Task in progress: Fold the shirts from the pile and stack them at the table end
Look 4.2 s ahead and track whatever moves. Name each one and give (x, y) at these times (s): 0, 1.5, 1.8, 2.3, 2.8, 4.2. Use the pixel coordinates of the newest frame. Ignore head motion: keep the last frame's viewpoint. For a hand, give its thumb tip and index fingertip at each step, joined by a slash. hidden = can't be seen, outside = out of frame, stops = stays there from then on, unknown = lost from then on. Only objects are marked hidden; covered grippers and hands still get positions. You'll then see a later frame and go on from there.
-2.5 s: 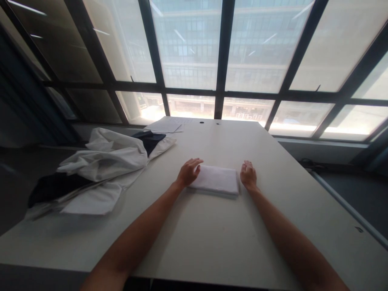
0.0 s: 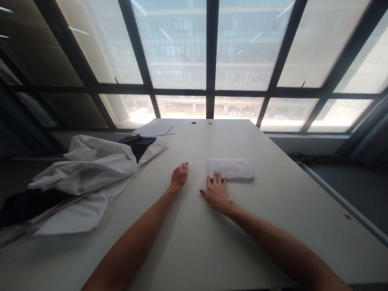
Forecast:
folded white shirt: (230, 169) (260, 143) stops
left hand: (185, 164)/(189, 163) (190, 166)/(192, 165) (190, 166)/(192, 165) (192, 169)/(194, 165) (195, 174)/(198, 167) (198, 177)/(200, 171)
right hand: (200, 190)/(208, 176) (249, 155)/(247, 148) (249, 157)/(247, 153) (247, 164)/(248, 162) (217, 178)/(214, 170) (219, 177)/(216, 172)

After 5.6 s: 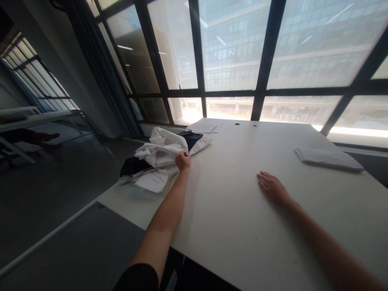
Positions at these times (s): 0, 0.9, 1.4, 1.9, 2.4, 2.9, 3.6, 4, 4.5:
loose white long-sleeved shirt: (163, 148) (179, 150) (171, 146) (237, 173) (234, 182) (234, 184) (259, 195) (253, 194) (264, 185)
left hand: (186, 156)/(187, 153) (205, 165)/(196, 153) (189, 133)/(187, 137) (285, 195)/(283, 183) (203, 161)/(206, 154) (199, 155)/(200, 150) (225, 169)/(221, 177) (226, 171)/(221, 177) (228, 172)/(224, 184)
right hand: (260, 182)/(257, 176) (260, 182)/(256, 175) (257, 181)/(254, 175) (282, 168)/(271, 165) (272, 170)/(267, 164) (271, 178)/(268, 169) (308, 171)/(304, 169) (274, 191)/(269, 186) (315, 219)/(297, 210)

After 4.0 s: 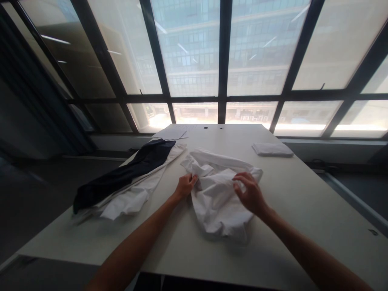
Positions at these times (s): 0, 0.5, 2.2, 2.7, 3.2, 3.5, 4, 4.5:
loose white long-sleeved shirt: (221, 192) (228, 181) (239, 178) (227, 184) (227, 185) (223, 163) (220, 167) (226, 169)
left hand: (197, 175)/(194, 183) (198, 177)/(196, 189) (185, 156)/(188, 163) (184, 166)/(181, 168) (188, 174)/(186, 170) (181, 169)/(181, 173) (178, 168)/(177, 163) (211, 202)/(216, 187)
right hand: (236, 184)/(232, 182) (268, 200)/(257, 196) unknown

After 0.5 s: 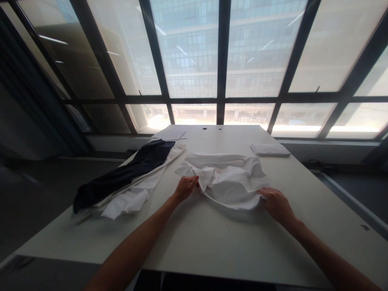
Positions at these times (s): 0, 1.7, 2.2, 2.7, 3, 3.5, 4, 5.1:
loose white long-sleeved shirt: (227, 180) (239, 177) (226, 184) (227, 185) (223, 163) (219, 167) (226, 169) (220, 179)
left hand: (198, 176)/(196, 188) (186, 156)/(189, 163) (184, 166)/(181, 168) (188, 174)/(186, 170) (181, 169)/(181, 173) (178, 168)/(177, 163) (211, 201)/(216, 186) (207, 187)/(209, 178)

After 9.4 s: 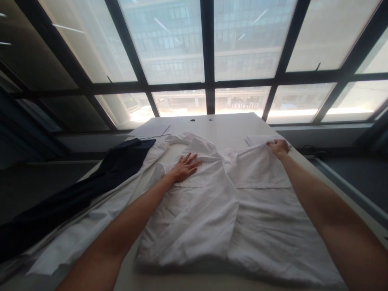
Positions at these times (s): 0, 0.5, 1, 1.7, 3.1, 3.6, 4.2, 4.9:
loose white long-sleeved shirt: (227, 206) (228, 204) (231, 208) (237, 211) (233, 231) stops
left hand: (196, 169)/(201, 162) (201, 155)/(204, 154) (213, 160)/(215, 155) (222, 170)/(223, 162) (173, 183)/(180, 175) (182, 188)/(182, 177) (206, 180)/(207, 171) (206, 174)/(207, 168)
right hand: (266, 144)/(270, 143) (250, 152)/(249, 151) (243, 162)/(242, 154) (265, 174)/(265, 166) (273, 177)/(269, 169) (272, 172)/(270, 165) (257, 158)/(255, 153) (282, 230)/(280, 210)

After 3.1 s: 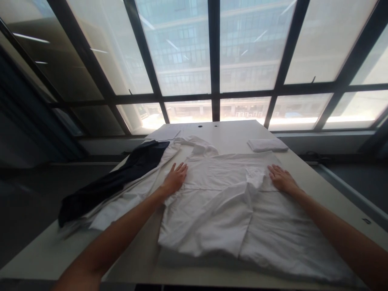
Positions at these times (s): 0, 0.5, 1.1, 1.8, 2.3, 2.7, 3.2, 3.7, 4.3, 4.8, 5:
left hand: (186, 175)/(191, 169) (193, 180)/(193, 171) (213, 173)/(213, 167) (213, 168)/(214, 164) (188, 244)/(197, 214) (189, 225)/(194, 203) (187, 230)/(194, 208) (189, 210)/(196, 200) (205, 191)/(208, 186) (208, 184)/(212, 180) (208, 181)/(211, 179)
right hand: (271, 173)/(269, 166) (271, 168)/(269, 164) (258, 157)/(256, 153) (277, 212)/(276, 197) (277, 209)/(276, 195) (265, 231)/(259, 228) (236, 244)/(234, 232) (283, 235)/(281, 215) (256, 166)/(264, 165) (251, 158)/(252, 159) (259, 147)/(259, 147)

